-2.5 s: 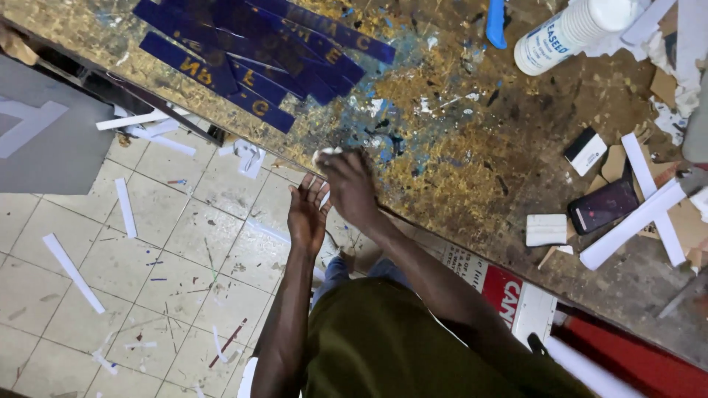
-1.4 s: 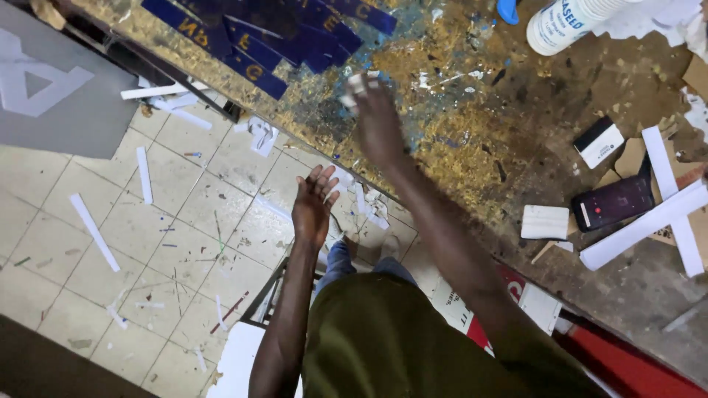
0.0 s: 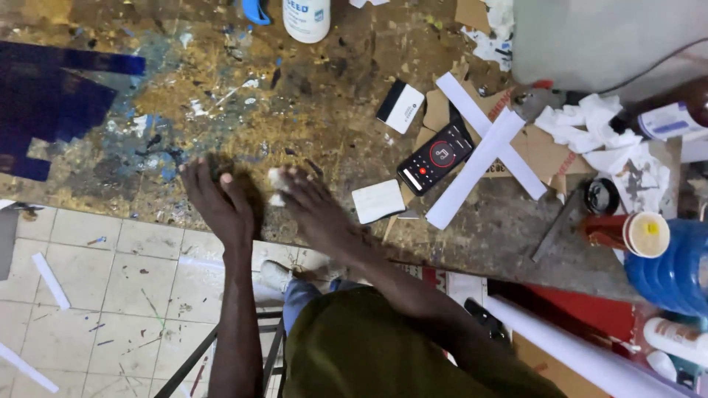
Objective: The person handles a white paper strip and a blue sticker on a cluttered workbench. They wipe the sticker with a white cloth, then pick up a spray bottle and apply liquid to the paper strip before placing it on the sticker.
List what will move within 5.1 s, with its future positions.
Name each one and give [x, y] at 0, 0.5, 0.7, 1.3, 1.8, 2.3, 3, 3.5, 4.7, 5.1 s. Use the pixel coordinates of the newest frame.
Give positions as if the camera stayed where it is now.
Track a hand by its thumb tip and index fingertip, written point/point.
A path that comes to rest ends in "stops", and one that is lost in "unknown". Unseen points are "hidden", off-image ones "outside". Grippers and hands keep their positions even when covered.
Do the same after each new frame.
small crumpled white wad of cloth: [278, 186] [261, 93] [239, 46] [249, 170] [250, 272] [284, 256] hidden hidden hidden hidden
left hand: [227, 176]/[203, 158] [221, 188]/[212, 173] [225, 188]/[221, 176] [225, 191]/[218, 174] [159, 291]/[161, 278] [132, 355]/[139, 339] outside outside outside/[22, 138] [37, 148]/[44, 115]
right hand: [301, 228]/[280, 195] [266, 126]/[256, 98] [229, 77]/[233, 47] [256, 200]/[245, 178] [237, 260]/[226, 255] [276, 248]/[282, 241] outside outside [102, 120]/[70, 123] [71, 117]/[46, 100]

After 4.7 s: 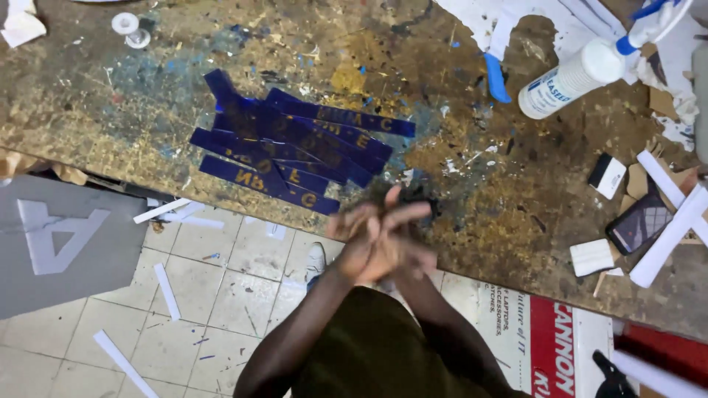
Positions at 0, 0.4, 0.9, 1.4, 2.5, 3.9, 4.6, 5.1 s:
blue sticker strip lettered NRW - C: [343, 116] [343, 116] [343, 116] [343, 116] [354, 123] [481, 228] [490, 229] [490, 229]
white squeegee card with black edge: [606, 176] [606, 176] [606, 176] [606, 176] [606, 176] [595, 167] [451, 228] [543, 226]
left hand: [374, 222]/[398, 184] [410, 193]/[425, 169] [380, 177]/[392, 178] [351, 167]/[360, 157] [295, 157]/[295, 141] [423, 227]/[435, 232] [445, 266]/[436, 232] [459, 272]/[438, 234]
right hand: [408, 168]/[365, 167] [415, 169]/[393, 153] [365, 137]/[357, 143] [401, 131]/[378, 167] [334, 123]/[341, 101] [570, 174]/[622, 158] [440, 236]/[449, 211] [531, 224]/[558, 202]

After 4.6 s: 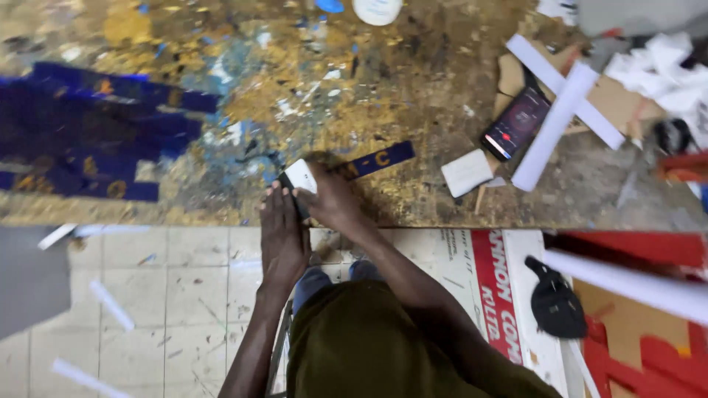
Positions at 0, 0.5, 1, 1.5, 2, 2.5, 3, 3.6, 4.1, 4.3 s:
white squeegee card with black edge: [299, 182] [399, 156] [337, 191] [287, 190] [365, 178] [344, 181] [358, 178] [449, 166] [297, 239] [223, 261]
left hand: [310, 224]/[288, 190] [322, 228]/[291, 191] [330, 227]/[290, 187] [328, 223]/[286, 185] [335, 227]/[286, 185] [335, 227]/[286, 184] [327, 230]/[284, 189] [342, 232]/[308, 192] [315, 242]/[333, 252] [250, 259]/[272, 274]
right hand: [292, 194]/[302, 162] [391, 155]/[417, 124] [320, 186]/[325, 147] [285, 185]/[289, 159] [348, 164]/[366, 145] [320, 178]/[331, 160] [339, 172]/[349, 150] [431, 147]/[437, 127] [300, 201]/[296, 189] [249, 229]/[250, 210]

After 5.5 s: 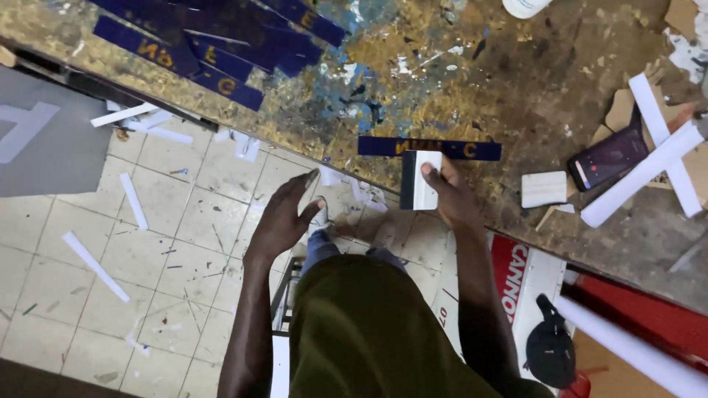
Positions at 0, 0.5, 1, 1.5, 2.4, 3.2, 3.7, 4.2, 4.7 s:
white squeegee card with black edge: [420, 180] [443, 209] [457, 221] [508, 235] outside outside [674, 276] [609, 249] [629, 273]
large ragged white cloth: outside outside outside outside outside outside outside [677, 230] [662, 236]
left hand: [322, 204]/[319, 171] [321, 209]/[307, 224] [397, 153]/[418, 101] [487, 213]/[527, 177] outside outside outside [627, 226]/[676, 208] [587, 235]/[625, 198]
right hand: [429, 167]/[430, 146] [447, 193]/[438, 184] [461, 208]/[454, 199] [517, 219]/[513, 215] outside outside [688, 287]/[693, 257] [650, 238]/[695, 191] [666, 254]/[666, 193]

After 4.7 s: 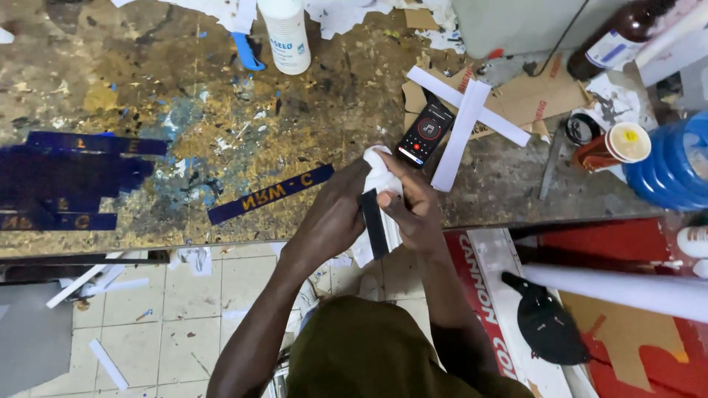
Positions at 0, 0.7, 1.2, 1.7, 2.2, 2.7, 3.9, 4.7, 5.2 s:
white squeegee card with black edge: [382, 222] [385, 229] [371, 231] [432, 174] [306, 281] [297, 226] [303, 192] [260, 202] [353, 165]
large ragged white cloth: [379, 182] [374, 189] [351, 190] [398, 182] [225, 230] [268, 163] [378, 108] stops
left hand: [373, 206]/[381, 165] [360, 201]/[363, 158] [360, 190]/[368, 170] [369, 244]/[371, 213] [172, 215]/[205, 194] [250, 125]/[281, 120] [240, 226]/[222, 209] [250, 235]/[229, 211] [255, 238]/[232, 211]
right hand: [382, 195]/[376, 149] [383, 210]/[379, 162] [355, 212]/[344, 173] [447, 144]/[435, 109] [282, 259]/[267, 235] [288, 194]/[298, 175] [284, 175]/[292, 159] [245, 190]/[254, 182] [343, 148]/[348, 143]

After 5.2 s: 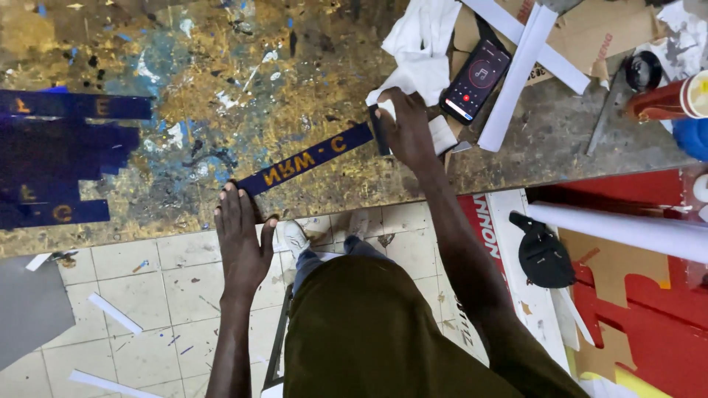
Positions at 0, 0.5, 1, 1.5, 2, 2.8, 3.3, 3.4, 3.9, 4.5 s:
white squeegee card with black edge: [384, 126] [393, 137] [433, 151] [433, 145] stops
left hand: [277, 220]/[245, 190] [328, 190]/[299, 159] [332, 190]/[306, 157] [332, 182]/[322, 149] [272, 191]/[233, 163] [365, 285]/[331, 194] [394, 161]/[363, 107] [432, 149]/[399, 95] [323, 192]/[302, 168] [265, 194]/[255, 165]
right hand: [376, 107]/[380, 100] [383, 120]/[387, 102] [432, 130]/[439, 114] [356, 164]/[358, 127] [321, 184]/[327, 141] [364, 151]/[308, 116] [353, 164]/[296, 152] [348, 172]/[290, 175] [340, 170]/[314, 131] [256, 188]/[251, 156]

